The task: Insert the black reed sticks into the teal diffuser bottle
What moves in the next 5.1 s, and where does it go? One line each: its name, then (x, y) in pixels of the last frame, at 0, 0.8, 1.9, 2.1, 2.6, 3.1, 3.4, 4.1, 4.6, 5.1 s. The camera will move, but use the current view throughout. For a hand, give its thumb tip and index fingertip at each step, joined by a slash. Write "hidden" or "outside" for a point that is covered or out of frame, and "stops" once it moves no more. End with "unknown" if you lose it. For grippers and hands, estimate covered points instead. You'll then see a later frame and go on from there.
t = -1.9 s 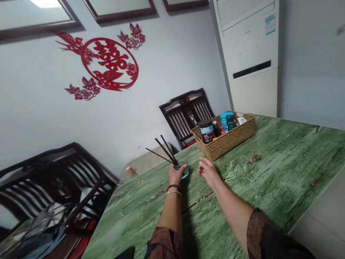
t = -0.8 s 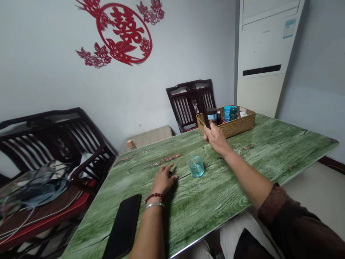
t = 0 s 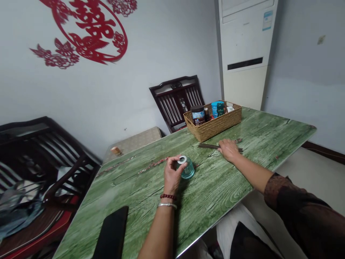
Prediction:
left hand: (187, 162)/(179, 160) (190, 160)/(182, 157) (185, 167)/(183, 155) (186, 165)/(183, 160) (184, 168)/(186, 160) (152, 187)/(158, 202) (170, 184)/(167, 199) (168, 181)/(166, 193) (184, 169)/(178, 154) (184, 169)/(178, 157)
right hand: (219, 149)/(221, 146) (183, 177)/(184, 161) (182, 182)/(184, 164) (183, 181)/(183, 164) (181, 183)/(181, 163) (206, 147)/(212, 161) (204, 163)/(215, 170) (199, 165)/(211, 173) (181, 183)/(180, 163) (182, 182)/(180, 163)

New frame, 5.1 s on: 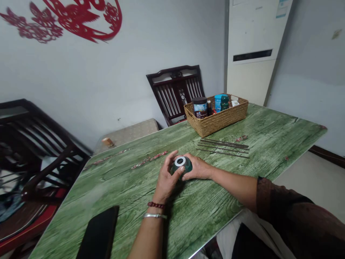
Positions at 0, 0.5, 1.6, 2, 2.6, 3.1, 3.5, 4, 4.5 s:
silver ring cap: (180, 161) (180, 161) (179, 160) (171, 157) (150, 172) (152, 174) stops
black reed stick: hidden hidden hidden hidden hidden hidden (221, 150) (190, 125) (161, 145)
left hand: (184, 167)/(178, 152) (166, 160)/(172, 150) (171, 164)/(168, 150) (175, 162)/(165, 156) (154, 172)/(151, 166) (185, 175)/(176, 154) (189, 176)/(181, 157) stops
right hand: (181, 181)/(180, 160) (181, 181)/(180, 160) (181, 181)/(180, 160) (181, 181)/(180, 160) (182, 182)/(180, 161) (210, 147)/(209, 146) (214, 149)/(214, 151) (186, 124)/(187, 122) (174, 144)/(175, 141)

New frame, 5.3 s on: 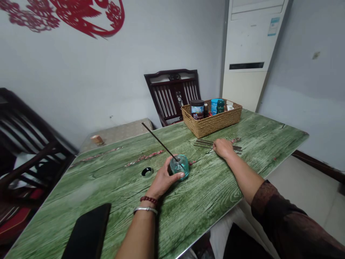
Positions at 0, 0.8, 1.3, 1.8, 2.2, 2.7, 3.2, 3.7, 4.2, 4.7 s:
black reed stick: (217, 150) (212, 155) (205, 150) (199, 124) (175, 134) (165, 139) hidden hidden hidden hidden
black reed stick: hidden hidden hidden hidden hidden hidden (218, 145) (216, 150) (215, 145) (196, 117)
right hand: (216, 147)/(215, 148) (213, 157)/(214, 155) (207, 152)/(207, 153) (195, 127)/(197, 124) (173, 141)/(174, 137) (208, 135)/(206, 137) (216, 145)/(214, 145) (216, 147)/(215, 148) (213, 145)/(211, 146) (192, 122)/(194, 121)

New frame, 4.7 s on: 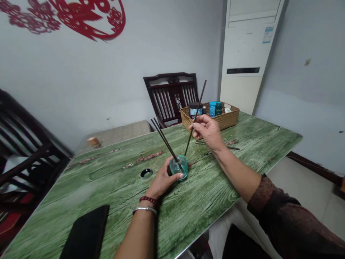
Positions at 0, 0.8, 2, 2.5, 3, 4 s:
black reed stick: (196, 119) (168, 139) hidden hidden hidden hidden
black reed stick: hidden hidden (216, 149) (205, 125) (178, 133) hidden
right hand: (192, 123)/(194, 123) (181, 144)/(182, 144) (216, 147)/(216, 148) (205, 130)/(205, 129) (177, 135)/(180, 134) (217, 146)/(214, 144)

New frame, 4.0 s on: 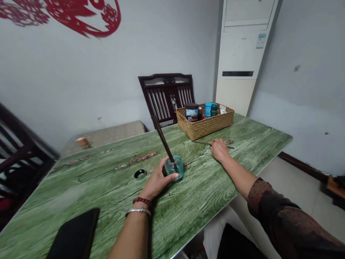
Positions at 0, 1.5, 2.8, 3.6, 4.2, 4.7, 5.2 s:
teal glass diffuser bottle: (174, 168) (173, 168) (174, 168) (174, 168) (174, 169) (173, 167) (165, 148)
bunch of black reed sticks: hidden hidden hidden hidden hidden (159, 142) (153, 126)
black reed stick: (213, 145) (180, 130) hidden hidden hidden hidden hidden
black reed stick: hidden (216, 146) (213, 148) (190, 115) (170, 140) hidden hidden
left hand: (179, 174)/(173, 158) (179, 174)/(173, 158) (179, 174)/(174, 159) (179, 174)/(173, 158) (179, 175)/(174, 157) (178, 171)/(170, 158) (171, 148)/(164, 141)
right hand: (212, 147)/(209, 145) (179, 126)/(182, 127) (210, 146)/(211, 144) (186, 119)/(188, 120) (172, 148)/(174, 149) (186, 151)/(189, 156) (184, 154)/(185, 158)

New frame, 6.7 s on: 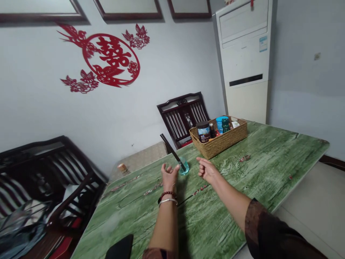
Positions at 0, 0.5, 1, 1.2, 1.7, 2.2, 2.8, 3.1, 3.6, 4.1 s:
teal glass diffuser bottle: (183, 168) (192, 178) (201, 192) (201, 192) (201, 192) (201, 192) (196, 190) (196, 191) (195, 191) (189, 191)
silver ring cap: (164, 201) (164, 201) (168, 198) (169, 198) (185, 181) (197, 182) (193, 185) (194, 185) (193, 186) (186, 188)
bunch of black reed sticks: (172, 150) (178, 157) (200, 146) (202, 145) (232, 167) stops
left hand: (178, 165)/(166, 163) (197, 176)/(189, 168) (180, 190)/(178, 180) (171, 199)/(172, 195) (188, 185)/(180, 181) (201, 188)/(193, 182) (199, 189)/(193, 182) (197, 191)/(194, 176) (198, 191)/(190, 176) (189, 187)/(188, 183)
right hand: (198, 162)/(198, 160) (186, 163)/(186, 157) (195, 148)/(192, 157) (204, 153)/(204, 155) (227, 169)/(229, 164) (225, 168)/(226, 164) (195, 205)/(195, 184) (195, 205)/(194, 184) (193, 206)/(194, 186) (186, 204)/(187, 184)

